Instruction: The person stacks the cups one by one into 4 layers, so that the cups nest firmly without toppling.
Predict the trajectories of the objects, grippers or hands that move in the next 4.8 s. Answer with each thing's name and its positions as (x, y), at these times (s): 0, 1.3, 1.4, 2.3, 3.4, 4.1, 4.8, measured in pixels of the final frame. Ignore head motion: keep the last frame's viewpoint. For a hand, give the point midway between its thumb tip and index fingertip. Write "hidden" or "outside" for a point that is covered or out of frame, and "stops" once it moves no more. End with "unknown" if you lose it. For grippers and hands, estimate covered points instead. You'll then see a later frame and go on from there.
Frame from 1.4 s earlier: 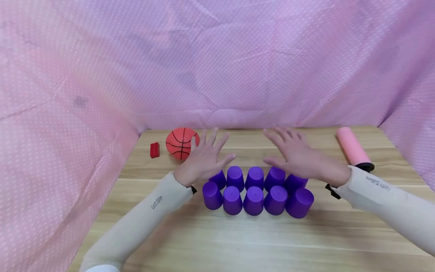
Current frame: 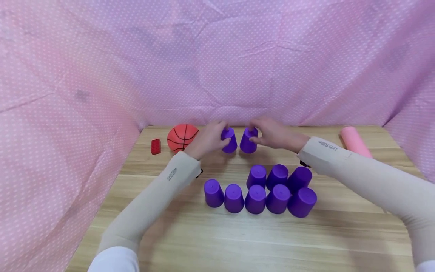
purple plastic cup: (256, 177) (256, 177) (256, 177) (257, 176) (268, 146) (268, 140) (267, 140)
purple plastic cup: (277, 176) (277, 176) (277, 176) (278, 176) (295, 143) (289, 140) (287, 142)
left hand: (228, 135) (232, 133) (231, 133) (255, 175) (268, 140) (271, 134) (251, 134)
right hand: (250, 137) (255, 133) (259, 134) (284, 176) (298, 140) (290, 135) (294, 139)

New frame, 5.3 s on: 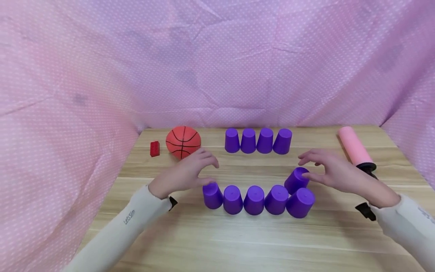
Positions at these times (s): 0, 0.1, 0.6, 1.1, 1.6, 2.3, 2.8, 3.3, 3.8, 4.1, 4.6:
purple plastic cup: (296, 180) (296, 180) (297, 180) (296, 180) (296, 167) (284, 133) (279, 122) (280, 122) (282, 126) stops
purple plastic cup: (213, 196) (213, 196) (212, 194) (213, 195) (212, 174) (230, 139) (239, 125) stops
left hand: (215, 176) (212, 182) (211, 188) (209, 195) (210, 172) (229, 135) (240, 118) (242, 116) (236, 127) (234, 155) (233, 198)
right hand: (302, 173) (302, 174) (302, 179) (303, 180) (303, 166) (286, 128) (281, 114) (282, 116) (291, 124) (281, 151) (259, 198)

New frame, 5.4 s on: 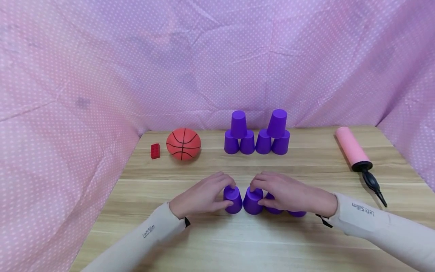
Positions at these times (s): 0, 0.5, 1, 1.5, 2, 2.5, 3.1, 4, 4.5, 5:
purple plastic cup: (232, 199) (232, 199) (229, 185) (224, 137) (231, 110) (240, 100) (245, 101) stops
purple plastic cup: (254, 200) (253, 199) (256, 183) (262, 134) (260, 121) stops
purple plastic cup: (297, 213) (297, 213) (297, 213) (297, 213) (297, 213) (297, 213) (297, 213) (297, 213) (297, 213) (303, 205)
left hand: (232, 199) (230, 197) (226, 184) (221, 134) (230, 101) (239, 90) (246, 89) (242, 112) (262, 169) (274, 194)
right hand: (254, 200) (253, 200) (258, 181) (267, 128) (261, 115) (258, 116) (257, 115) (277, 126) (292, 179) (307, 204)

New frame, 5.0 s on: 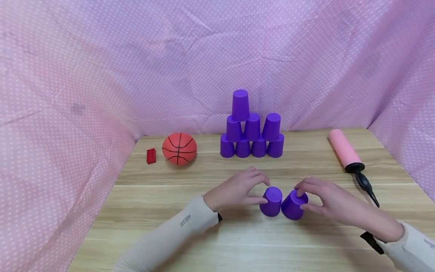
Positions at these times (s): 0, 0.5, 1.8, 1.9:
purple plastic cup: (271, 202) (272, 202) (228, 133) (225, 122)
purple plastic cup: (294, 205) (294, 206) (286, 127) (285, 117)
left hand: (269, 196) (272, 202) (226, 126) (224, 115)
right hand: (301, 205) (301, 206) (295, 126) (292, 113)

